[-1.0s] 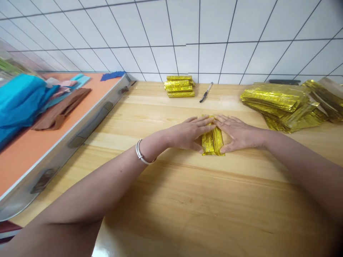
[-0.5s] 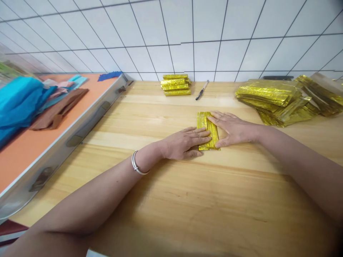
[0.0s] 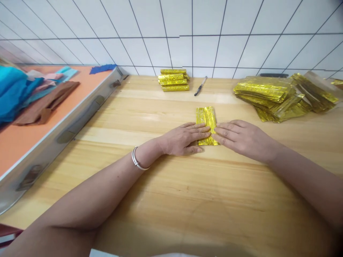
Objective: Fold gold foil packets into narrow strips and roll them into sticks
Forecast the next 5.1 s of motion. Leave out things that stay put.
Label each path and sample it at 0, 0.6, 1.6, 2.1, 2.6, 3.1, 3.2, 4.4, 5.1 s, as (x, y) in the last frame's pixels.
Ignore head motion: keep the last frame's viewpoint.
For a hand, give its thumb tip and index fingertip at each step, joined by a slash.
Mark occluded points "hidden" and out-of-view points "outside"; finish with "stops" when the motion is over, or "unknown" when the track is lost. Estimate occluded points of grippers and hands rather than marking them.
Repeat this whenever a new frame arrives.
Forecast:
left hand: (202, 152)/(213, 135) (201, 152)/(213, 134) (200, 144)/(202, 140) (202, 142)/(204, 140) (203, 144)/(204, 138) (201, 136)/(201, 138) (201, 136)/(201, 138) (200, 138)/(195, 139) (201, 138)/(199, 136)
right hand: (227, 140)/(214, 138) (225, 143)/(215, 142) (220, 141)/(214, 139) (218, 142)/(209, 136) (216, 135)/(211, 136) stops

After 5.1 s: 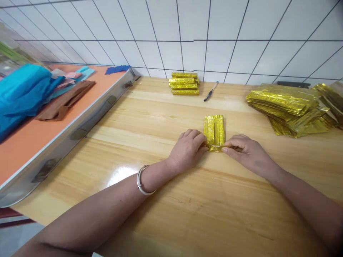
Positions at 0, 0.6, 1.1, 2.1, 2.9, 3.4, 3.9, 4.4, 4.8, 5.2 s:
left hand: (207, 148)/(205, 145) (214, 148)/(215, 146) (217, 148)/(216, 148) (215, 148)/(215, 148) (216, 150)/(215, 150) (220, 180)/(215, 162) (220, 177)/(220, 156) (220, 178)/(220, 157) (219, 178)/(219, 156) (220, 176)/(217, 154)

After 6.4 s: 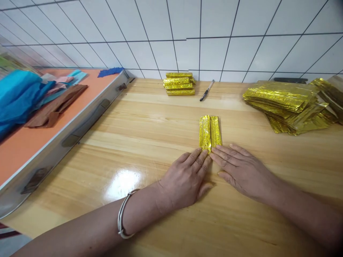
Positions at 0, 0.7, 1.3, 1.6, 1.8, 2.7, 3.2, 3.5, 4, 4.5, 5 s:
folded gold foil sheet: (211, 134) (210, 134) (211, 135) (211, 136) (211, 135) (229, 162) (222, 165) (218, 166) (217, 166) (216, 165) (216, 151)
left hand: (213, 185)/(212, 158) (211, 186)/(208, 157) (208, 179)/(209, 156) (207, 176)/(208, 156) (206, 176)/(208, 156) (208, 168)/(209, 155) (211, 143)/(218, 139) (213, 146)/(218, 144) (210, 164)/(214, 148) (212, 172)/(215, 148) (210, 158)/(215, 136)
right hand: (220, 171)/(211, 155) (217, 169)/(209, 153) (228, 167)/(216, 154) (234, 164)/(222, 155) (236, 163)/(223, 155) (212, 203)/(207, 190) (235, 169)/(230, 168) (229, 161)/(222, 145) (226, 164)/(217, 147) (224, 163)/(215, 145) (223, 151)/(218, 134)

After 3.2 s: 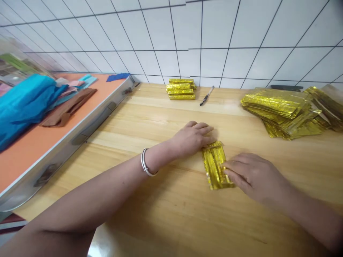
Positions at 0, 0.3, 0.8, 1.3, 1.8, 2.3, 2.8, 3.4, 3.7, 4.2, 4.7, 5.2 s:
folded gold foil sheet: (217, 166) (213, 167) (213, 166) (212, 166) (213, 152) stops
left hand: (208, 145)/(215, 142) (209, 148)/(215, 147) (206, 165)/(211, 150) (208, 171)/(211, 150) (207, 159)/(212, 139) (205, 159)/(211, 139) (204, 160)/(210, 140) (204, 161)/(210, 141) (204, 161)/(210, 141) (201, 164)/(211, 149) (201, 175)/(210, 149) (200, 176)/(204, 171)
right hand: (229, 169)/(224, 169) (224, 162)/(218, 147) (222, 165)/(214, 149) (220, 164)/(212, 147) (220, 153)/(215, 137) (217, 152)/(213, 136) (224, 156)/(217, 139) (226, 155)/(219, 141) (226, 155)/(219, 141) (226, 158)/(219, 141) (222, 184)/(215, 155) (223, 180)/(216, 157)

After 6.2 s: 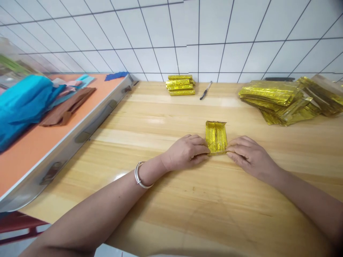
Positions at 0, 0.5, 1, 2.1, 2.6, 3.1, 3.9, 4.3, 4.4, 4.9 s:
left hand: (208, 157)/(211, 154) (211, 154)/(211, 152) (209, 148)/(208, 151) (208, 147)/(204, 150) (214, 157)/(220, 152) (212, 161)/(222, 154) (203, 166)/(214, 157) (217, 185)/(224, 168) (228, 195)/(234, 174) (253, 199)/(247, 166)
right hand: (230, 154)/(224, 153) (227, 152)/(224, 153) (227, 151)/(227, 152) (226, 149)/(230, 151) (227, 150)/(229, 149) (229, 153)/(224, 147) (228, 166)/(220, 152) (236, 158)/(227, 146) (235, 151)/(229, 139) (245, 161)/(237, 144)

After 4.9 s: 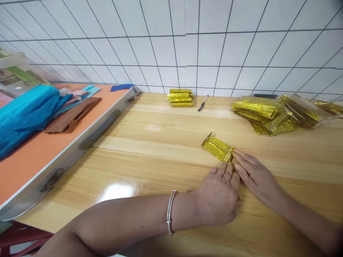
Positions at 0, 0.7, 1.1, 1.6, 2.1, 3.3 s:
left hand: (245, 201)/(239, 172) (203, 146)/(204, 136) (204, 152)/(209, 145) (204, 151)/(209, 146) (205, 153)/(209, 143) (204, 150)/(211, 140)
right hand: (238, 167)/(230, 152) (232, 161)/(227, 149) (232, 159)/(226, 147) (233, 159)/(226, 147) (231, 157)/(224, 145) (231, 156)/(224, 144)

